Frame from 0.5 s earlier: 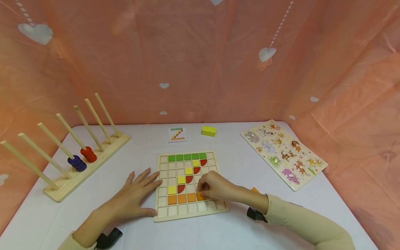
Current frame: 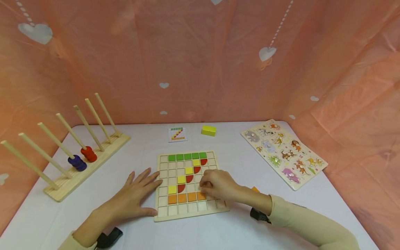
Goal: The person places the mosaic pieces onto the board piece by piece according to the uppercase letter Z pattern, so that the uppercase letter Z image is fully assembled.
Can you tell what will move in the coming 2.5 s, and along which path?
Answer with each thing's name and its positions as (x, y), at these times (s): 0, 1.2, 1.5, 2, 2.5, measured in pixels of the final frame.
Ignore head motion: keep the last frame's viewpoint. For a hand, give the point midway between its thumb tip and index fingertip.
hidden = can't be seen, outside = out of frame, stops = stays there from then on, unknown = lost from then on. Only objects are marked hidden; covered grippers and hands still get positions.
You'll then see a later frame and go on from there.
orange square mosaic tile: (256, 190) (253, 188) (241, 186) (212, 193) hidden
right hand: (200, 190) (250, 191) (237, 188) (209, 192) unknown

